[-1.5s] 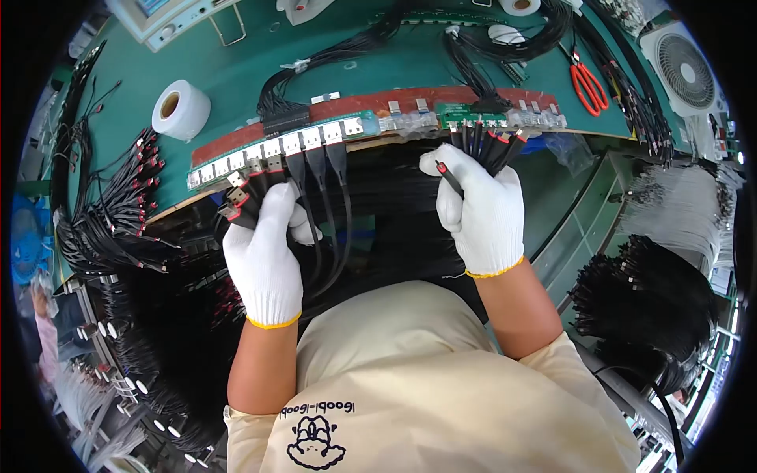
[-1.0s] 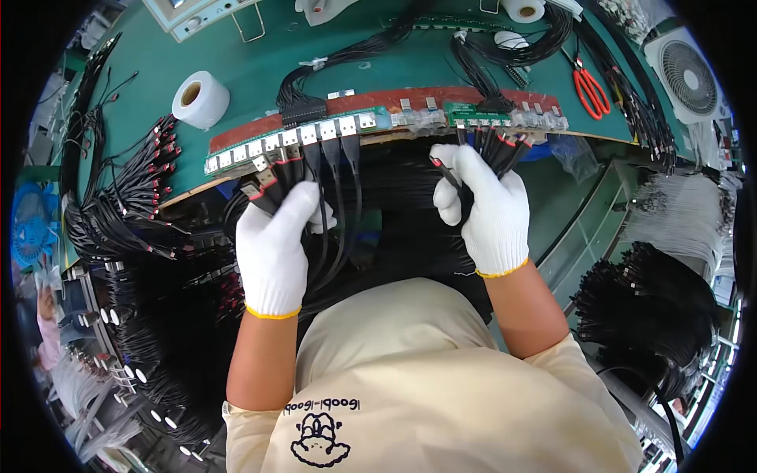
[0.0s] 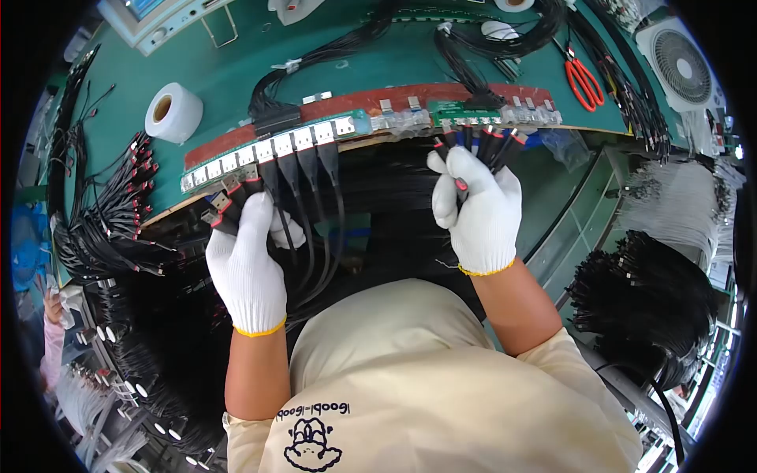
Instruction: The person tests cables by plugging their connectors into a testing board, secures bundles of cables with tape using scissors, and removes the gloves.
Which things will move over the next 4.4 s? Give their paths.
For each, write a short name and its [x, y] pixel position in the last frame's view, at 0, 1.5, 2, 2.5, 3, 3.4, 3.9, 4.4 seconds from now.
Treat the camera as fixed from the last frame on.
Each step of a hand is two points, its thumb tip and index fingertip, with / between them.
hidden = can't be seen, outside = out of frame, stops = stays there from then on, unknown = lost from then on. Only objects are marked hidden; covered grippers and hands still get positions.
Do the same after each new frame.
bunch of black cables with red-trimmed plugs: [317, 246] [296, 254] [304, 229] [305, 224] [300, 232] [286, 237] [287, 243] [287, 244]
left hand: [257, 198]/[267, 202] [223, 200]/[246, 201] [220, 192]/[236, 197] [200, 209]/[237, 221] [174, 199]/[229, 219] [161, 186]/[190, 176] stops
right hand: [456, 150]/[436, 161] [448, 141]/[425, 153] [459, 136]/[431, 149] [458, 136]/[432, 152] [489, 127]/[463, 137] [448, 140]/[425, 161] [447, 138]/[426, 156] [472, 146]/[449, 159]

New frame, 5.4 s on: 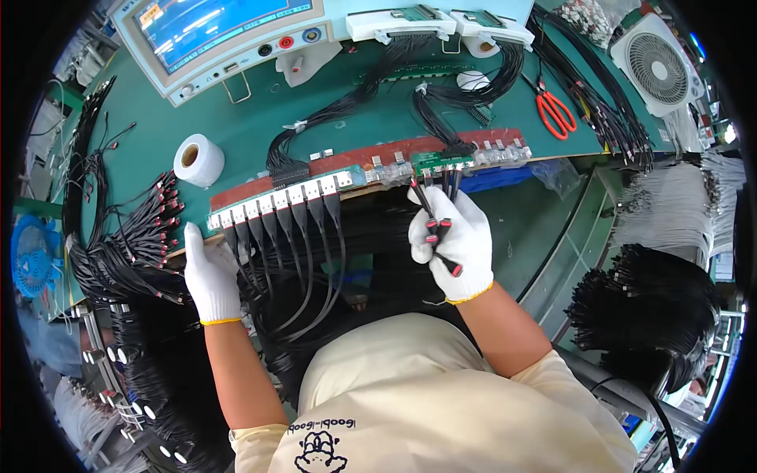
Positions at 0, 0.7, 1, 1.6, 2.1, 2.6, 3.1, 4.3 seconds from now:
bunch of black cables with red-trimmed plugs: [302, 272] [299, 272] [300, 273] [296, 277] [299, 274] [301, 276] [288, 282] hidden
left hand: [190, 224]/[213, 228] [191, 228]/[211, 227] [190, 228]/[210, 224] [186, 226]/[208, 217] [190, 227]/[208, 224] [187, 233]/[218, 229] [301, 300]/[332, 301] [305, 438]/[328, 404]
right hand: [432, 185]/[417, 200] [425, 199]/[413, 223] [429, 193]/[415, 218] [438, 181]/[411, 203] [429, 189]/[408, 214] [427, 184]/[404, 208] [427, 184]/[403, 212] [462, 357]/[460, 316]

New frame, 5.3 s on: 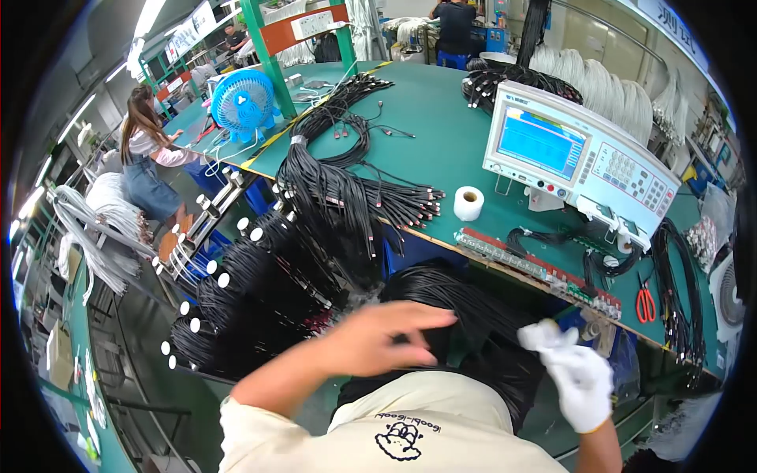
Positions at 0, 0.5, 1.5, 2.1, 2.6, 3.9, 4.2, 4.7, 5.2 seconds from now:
thick bundle of black cables: [467, 298] [467, 298] [467, 298] [467, 298] [467, 298] [467, 298] [467, 298] [467, 298] [486, 313]
white gloves with yellow cuffs: [554, 349] [462, 403] [496, 402] [502, 389] [476, 370] [658, 272] stops
left hand: [419, 364]/[448, 315] [442, 406]/[453, 392] [466, 410]/[498, 377] [464, 414]/[478, 387] [449, 365]/[452, 352] [348, 362]/[345, 360] [304, 441]/[304, 441] [370, 358]/[370, 345] [453, 300]/[463, 290]
right hand: [555, 370]/[555, 364] [535, 455]/[503, 431] [510, 440]/[484, 407] [507, 404]/[497, 390] [600, 391]/[596, 362] [659, 300]/[673, 286] [574, 345]/[584, 320] [492, 334]/[502, 293] [507, 343]/[517, 320]

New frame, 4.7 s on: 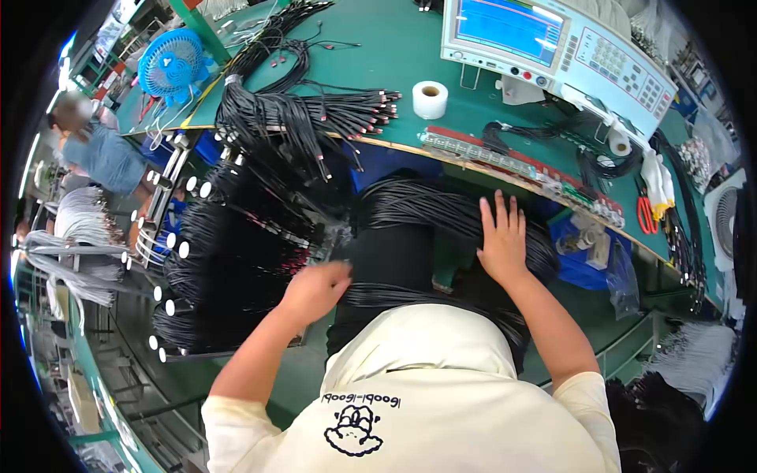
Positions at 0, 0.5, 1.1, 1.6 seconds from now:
thick bundle of black cables: [455, 210] [471, 225] [387, 130] outside
left hand: [346, 296]/[344, 281] [429, 213]/[440, 200] [290, 124]/[274, 73] outside
right hand: [481, 248]/[486, 199] [500, 257]/[508, 230] [508, 242]/[505, 224] [331, 15]/[357, 6]

